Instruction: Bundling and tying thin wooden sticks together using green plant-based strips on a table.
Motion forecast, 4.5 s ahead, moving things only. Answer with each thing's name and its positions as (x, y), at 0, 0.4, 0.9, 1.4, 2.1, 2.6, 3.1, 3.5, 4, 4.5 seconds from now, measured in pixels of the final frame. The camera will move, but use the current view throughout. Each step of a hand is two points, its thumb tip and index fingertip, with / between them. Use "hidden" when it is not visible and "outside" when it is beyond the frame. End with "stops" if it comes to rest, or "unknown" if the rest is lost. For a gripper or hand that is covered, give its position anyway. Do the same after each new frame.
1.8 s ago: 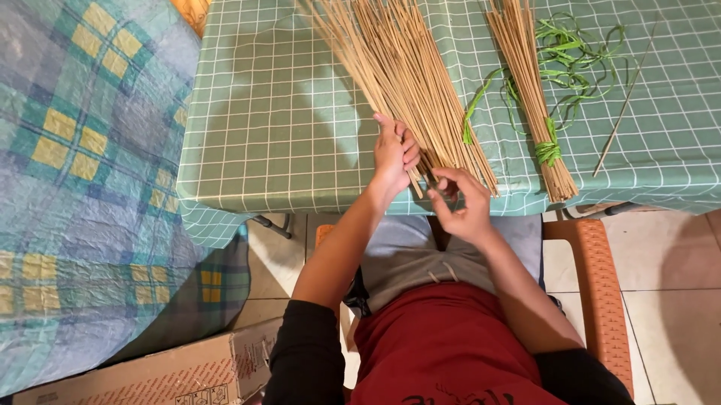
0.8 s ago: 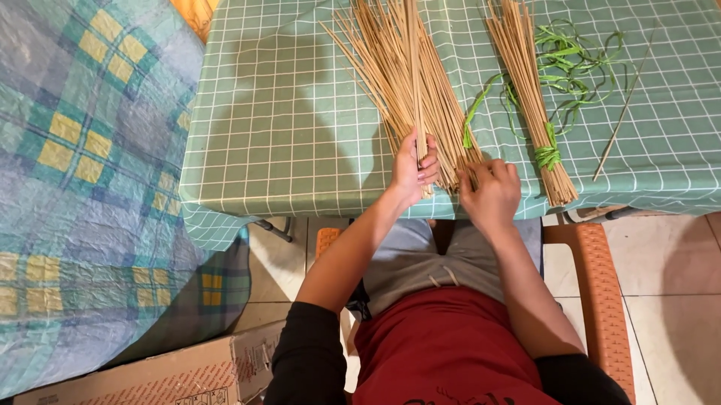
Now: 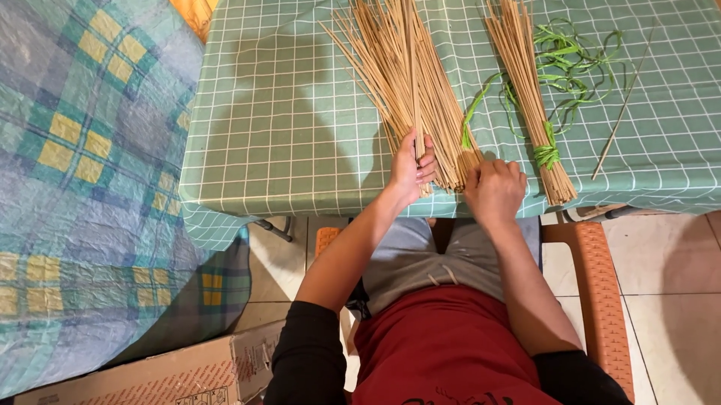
handful of thin wooden sticks: (413, 74) (413, 75) (414, 78) (414, 79) (405, 78) (389, 80) (387, 85) (402, 80) (407, 80) (415, 76)
a few thin wooden sticks: hidden hidden (458, 89) (486, 84) (414, 97) hidden hidden hidden hidden hidden
left hand: (413, 129)/(430, 145) (414, 128)/(429, 145) (414, 129)/(429, 146) (415, 129)/(431, 145) (430, 126)/(438, 142) (417, 118)/(425, 148) (384, 119)/(413, 134) (399, 121)/(422, 144) (401, 122)/(424, 145) (406, 124)/(431, 151)
right hand: (474, 174)/(478, 175) (471, 172)/(479, 168) (490, 159)/(489, 158) (500, 160)/(496, 157) (439, 181)/(436, 177) (430, 185)/(432, 181) (423, 216)/(417, 193) (424, 205)/(434, 190) (422, 194)/(432, 186) (425, 190)/(435, 186)

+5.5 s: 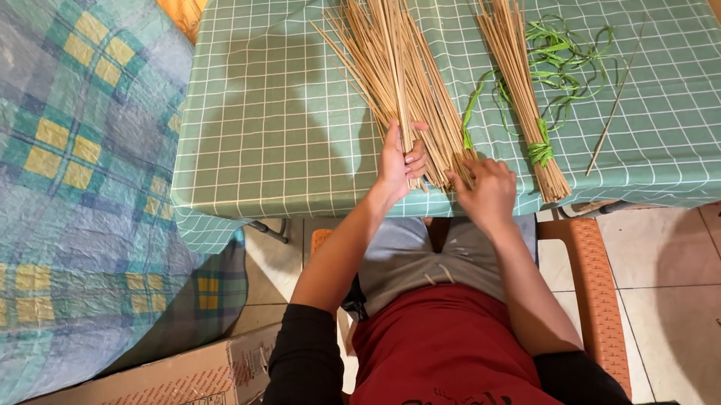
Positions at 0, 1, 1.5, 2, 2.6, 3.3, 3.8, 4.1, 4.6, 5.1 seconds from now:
handful of thin wooden sticks: (395, 74) (394, 75) (398, 76) (410, 74) (414, 74) (402, 74) (416, 78) (418, 79) (412, 75) (418, 77)
left hand: (392, 120)/(426, 125) (392, 121)/(421, 134) (393, 123)/(423, 136) (431, 129)/(430, 143) (431, 133)/(423, 152) (415, 121)/(424, 151) (404, 124)/(426, 151) (409, 125)/(428, 151) (407, 125)/(429, 144) (414, 131)/(435, 146)
right hand: (450, 175)/(463, 164) (493, 160)/(494, 151) (461, 173)/(464, 151) (422, 188)/(427, 170) (429, 182)/(429, 167) (419, 189)/(424, 166) (423, 196)/(452, 152) (423, 198)/(444, 157) (440, 180)/(436, 174) (458, 171)/(462, 170)

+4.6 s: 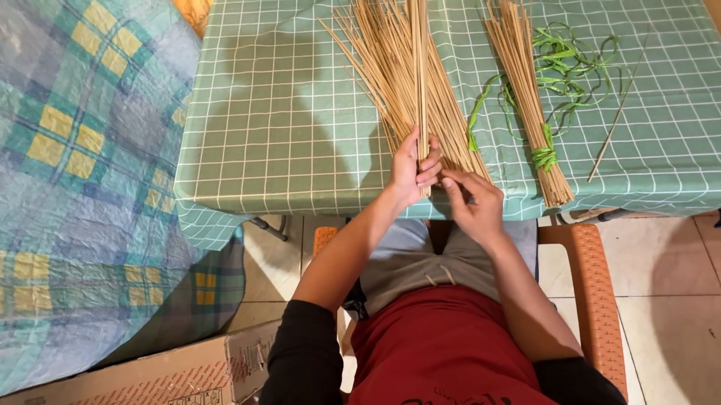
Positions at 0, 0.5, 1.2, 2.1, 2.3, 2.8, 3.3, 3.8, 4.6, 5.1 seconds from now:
thin wooden stick: hidden hidden hidden hidden hidden hidden hidden (452, 94) (422, 96) hidden
left hand: (414, 126)/(436, 145) (421, 132)/(441, 148) (416, 132)/(436, 146) (403, 124)/(429, 150) (394, 120)/(424, 148) (398, 123)/(426, 146) (403, 125)/(429, 144) (401, 124)/(426, 143) (440, 130)/(441, 145) (445, 130)/(440, 159)
right hand: (445, 181)/(441, 175) (462, 174)/(466, 172) (495, 166)/(499, 141) (423, 192)/(430, 178) (418, 202)/(431, 185) (429, 191)/(434, 181) (469, 174)/(473, 171) (488, 166)/(493, 146) (447, 180)/(450, 166) (432, 188)/(444, 190)

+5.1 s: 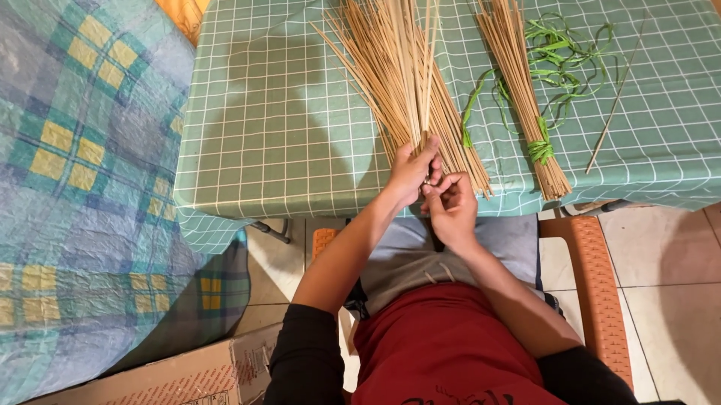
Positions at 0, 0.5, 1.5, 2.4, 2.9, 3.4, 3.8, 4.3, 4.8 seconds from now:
handful of thin wooden sticks: (410, 77) (371, 83) (397, 80) (406, 75) (400, 76) (403, 75) (402, 76) (399, 77) (412, 75)
thin wooden stick: hidden hidden hidden hidden hidden (463, 88) (441, 96) (444, 92) (451, 81)
left hand: (438, 129)/(434, 157) (403, 116)/(405, 153) (421, 126)/(421, 161) (400, 122)/(424, 135) (394, 121)/(417, 134) (396, 121)/(418, 135) (395, 122)/(418, 136) (395, 123)/(418, 136) (404, 124)/(431, 136)
right hand: (429, 187)/(440, 188) (425, 196)/(435, 186) (423, 197)/(438, 191) (471, 165)/(483, 159) (480, 165)/(489, 160) (490, 160)/(488, 150) (474, 164)/(479, 138) (491, 161)/(510, 137) (437, 183)/(445, 155)

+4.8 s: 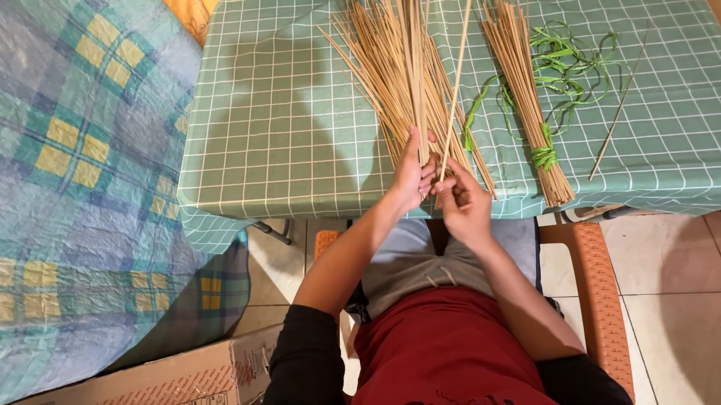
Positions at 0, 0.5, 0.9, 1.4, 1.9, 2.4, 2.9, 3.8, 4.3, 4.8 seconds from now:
handful of thin wooden sticks: (418, 79) (435, 75) (436, 76) (415, 83) (369, 90) (392, 87) (427, 84) (412, 86) (405, 90) (402, 95)
left hand: (409, 126)/(435, 139) (425, 132)/(444, 145) (444, 136)/(446, 153) (434, 133)/(438, 151) (397, 117)/(400, 152) (419, 125)/(419, 160) (439, 140)/(458, 173) (433, 127)/(439, 149) (401, 121)/(423, 134) (399, 123)/(418, 136)
right hand: (441, 186)/(449, 158) (440, 186)/(441, 164) (432, 191)/(435, 172) (429, 188)/(433, 175) (425, 200)/(437, 197) (428, 200)/(441, 189) (434, 191)/(441, 193) (429, 194)/(422, 199) (423, 197)/(418, 206) (447, 146)/(461, 157)

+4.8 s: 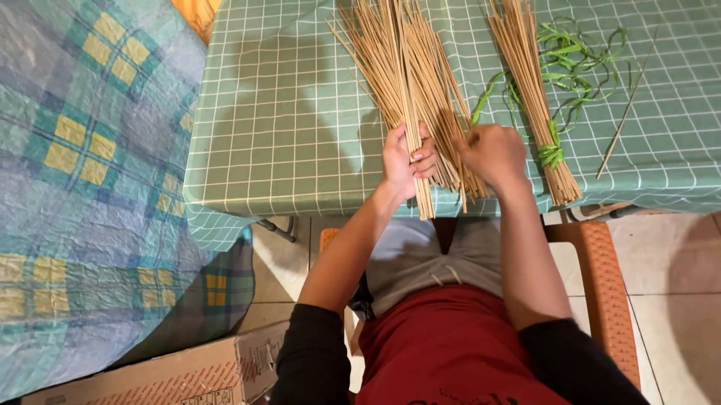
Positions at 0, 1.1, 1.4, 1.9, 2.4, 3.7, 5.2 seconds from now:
left hand: (403, 119)/(423, 132) (430, 120)/(436, 133) (435, 122)/(434, 129) (400, 114)/(425, 135) (410, 115)/(419, 134) (417, 116)/(426, 133) (393, 112)/(419, 133)
right hand: (452, 142)/(466, 153) (417, 160)/(424, 161) (418, 161)/(422, 159) (446, 165)/(453, 162) (456, 154)/(458, 154) (416, 196)/(420, 173) (416, 222)/(436, 156)

